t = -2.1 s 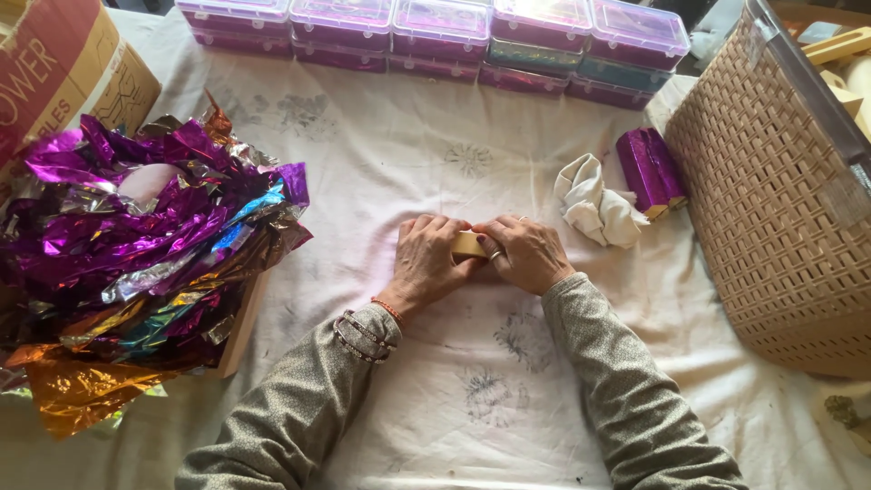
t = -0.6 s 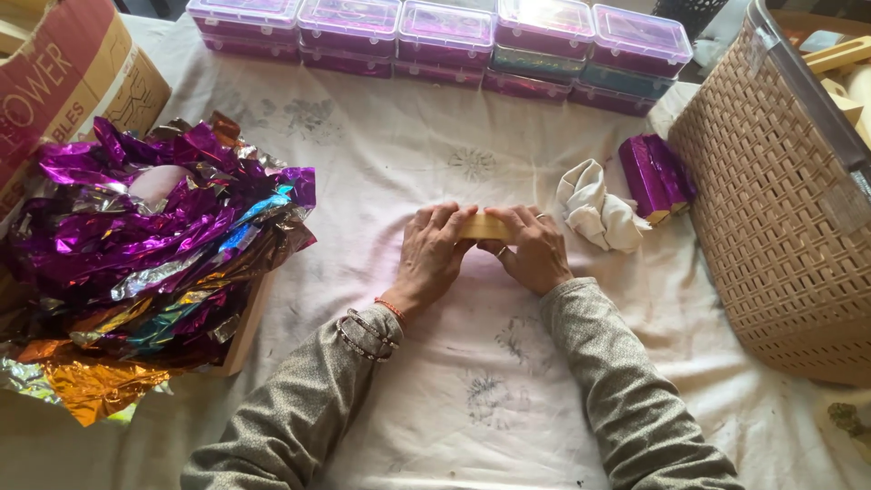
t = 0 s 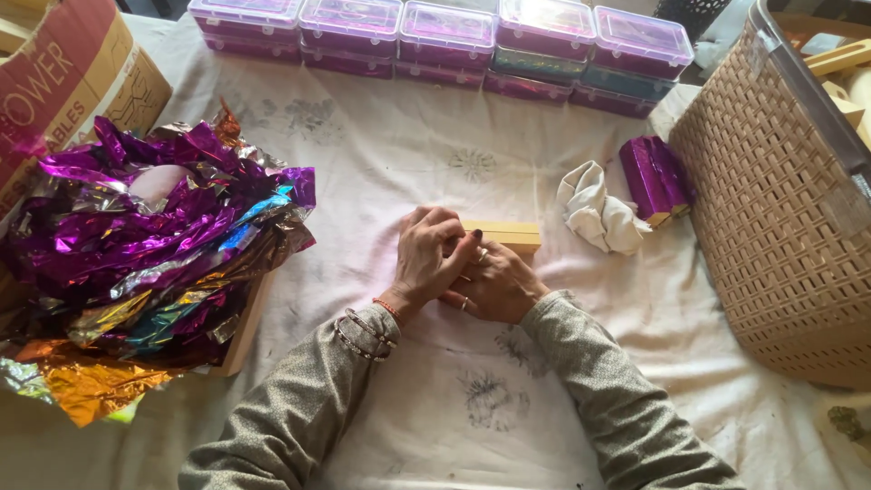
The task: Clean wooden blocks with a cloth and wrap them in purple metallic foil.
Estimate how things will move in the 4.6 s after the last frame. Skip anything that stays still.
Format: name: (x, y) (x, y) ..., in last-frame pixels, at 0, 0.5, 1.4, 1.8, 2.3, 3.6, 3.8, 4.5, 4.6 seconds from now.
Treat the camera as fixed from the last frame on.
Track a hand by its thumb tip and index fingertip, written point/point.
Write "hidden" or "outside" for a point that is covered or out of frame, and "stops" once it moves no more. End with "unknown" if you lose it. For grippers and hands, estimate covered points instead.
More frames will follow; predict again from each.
left hand: (473, 235)/(461, 241) (486, 257)/(482, 241) (477, 261)/(470, 232) (175, 173)/(167, 157) (165, 174)/(165, 175) (210, 203)/(172, 172) stops
right hand: (443, 297)/(439, 275) (447, 297)/(453, 266) (461, 277)/(457, 249) (460, 289)/(452, 251) (438, 275)/(440, 246) (281, 253)/(267, 244) (232, 253)/(221, 247) (301, 281)/(292, 279) (309, 283)/(301, 281)

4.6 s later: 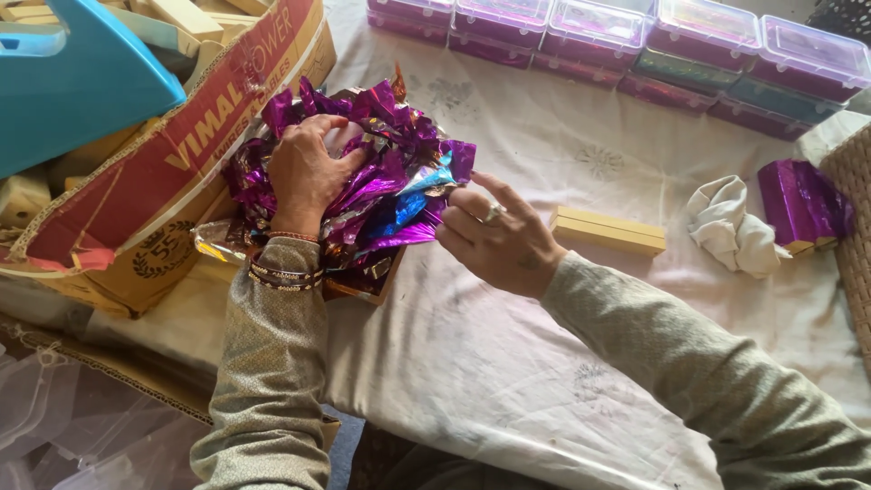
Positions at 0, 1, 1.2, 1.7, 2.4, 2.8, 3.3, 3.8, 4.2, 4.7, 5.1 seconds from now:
stack of wooden blocks: (608, 231) (608, 231) (608, 231) (608, 231) (621, 223) (695, 208) (707, 209) (707, 209) (707, 209) (691, 204) (716, 186)
purple metallic foil sheet: (456, 162) (596, 188) (587, 170) (640, 159) (584, 152) (631, 177) (611, 173) (629, 167) (622, 188) (608, 197) (617, 201)
left hand: (363, 151)/(343, 121) (359, 142)/(336, 123) (358, 118)/(340, 103) (620, 252)/(648, 198) (576, 196)/(575, 188) (601, 222)/(608, 216) (550, 179)/(573, 182) (598, 222)/(600, 207) (590, 207)/(607, 175) (614, 282)/(622, 241) (614, 272)/(622, 239)
right hand: (452, 232)/(446, 229) (690, 215)/(696, 217) (680, 217)/(683, 215) (642, 230)/(644, 224) (625, 243)/(647, 210) (686, 232)/(727, 194) (635, 232)/(666, 196) (630, 239)/(634, 211) (632, 249)/(620, 242) (673, 230)/(704, 194) (699, 212)/(735, 189)

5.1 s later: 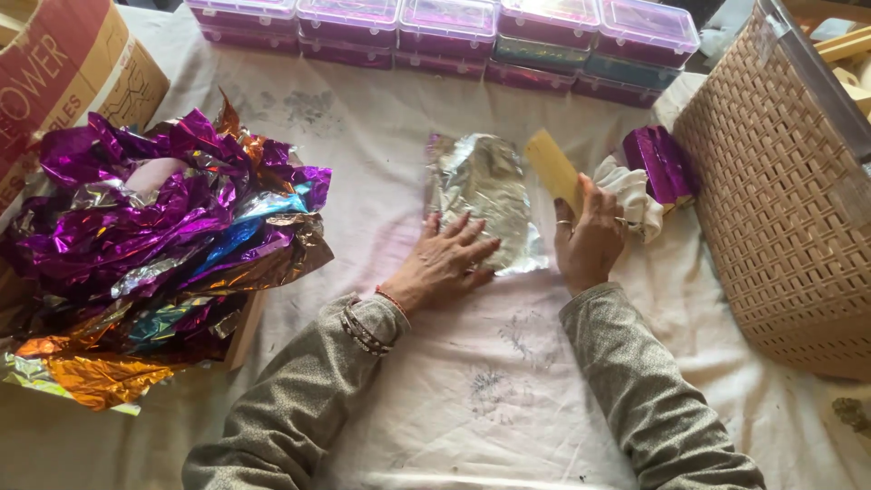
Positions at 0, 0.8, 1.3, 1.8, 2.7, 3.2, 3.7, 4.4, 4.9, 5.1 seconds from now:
stack of wooden blocks: (561, 177) (503, 203) (488, 229) (486, 236) (491, 223) hidden hidden hidden hidden hidden
purple metallic foil sheet: (483, 201) (492, 206) (486, 190) (492, 185) (490, 188) (481, 198) (482, 203) (485, 205) (483, 211) (479, 211)
left hand: (493, 271)/(497, 237) (487, 260)/(445, 182) (463, 211)/(472, 199) (462, 206)/(480, 193) (478, 230)/(476, 219) (461, 217)/(454, 221) (475, 244)/(467, 224) (466, 233)/(465, 212) (465, 248)/(458, 211) (446, 242)/(460, 213)
right hand: (559, 200)/(583, 174) (516, 225)/(527, 204) (504, 246)/(500, 218) (508, 230)/(500, 208) (505, 243)/(502, 218) (518, 217)/(520, 215) (533, 211)/(528, 207) (514, 222)/(510, 212) (529, 215)/(528, 200) (508, 242)/(506, 216)

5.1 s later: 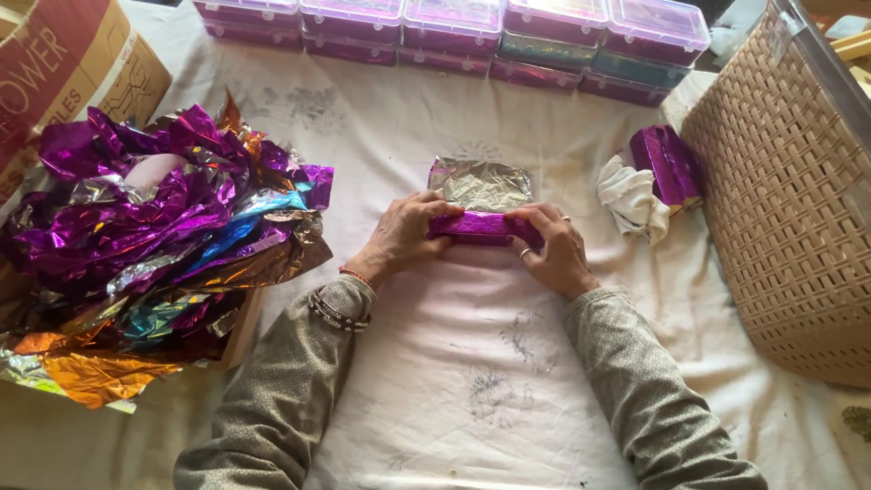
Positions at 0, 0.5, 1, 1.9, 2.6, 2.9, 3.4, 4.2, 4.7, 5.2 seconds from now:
purple metallic foil sheet: (482, 208) (479, 219) (483, 221) (486, 229) (486, 229) (488, 231) (483, 229) stops
left hand: (447, 239)/(462, 211) (453, 231)/(449, 219) (457, 238)/(466, 225) (457, 225)/(461, 218) (456, 220)/(457, 214) (458, 220)/(459, 213) (451, 229)/(458, 214) (449, 240)/(458, 217) (451, 221)/(453, 205) (453, 236)/(457, 210)
right hand: (511, 240)/(509, 214) (517, 222)/(517, 220) (513, 241)/(515, 214) (529, 222)/(522, 213) (524, 220)/(522, 223) (528, 214)/(523, 215) (518, 233)/(514, 218) (512, 245)/(516, 222) (519, 223)/(519, 219) (528, 219)/(521, 216)

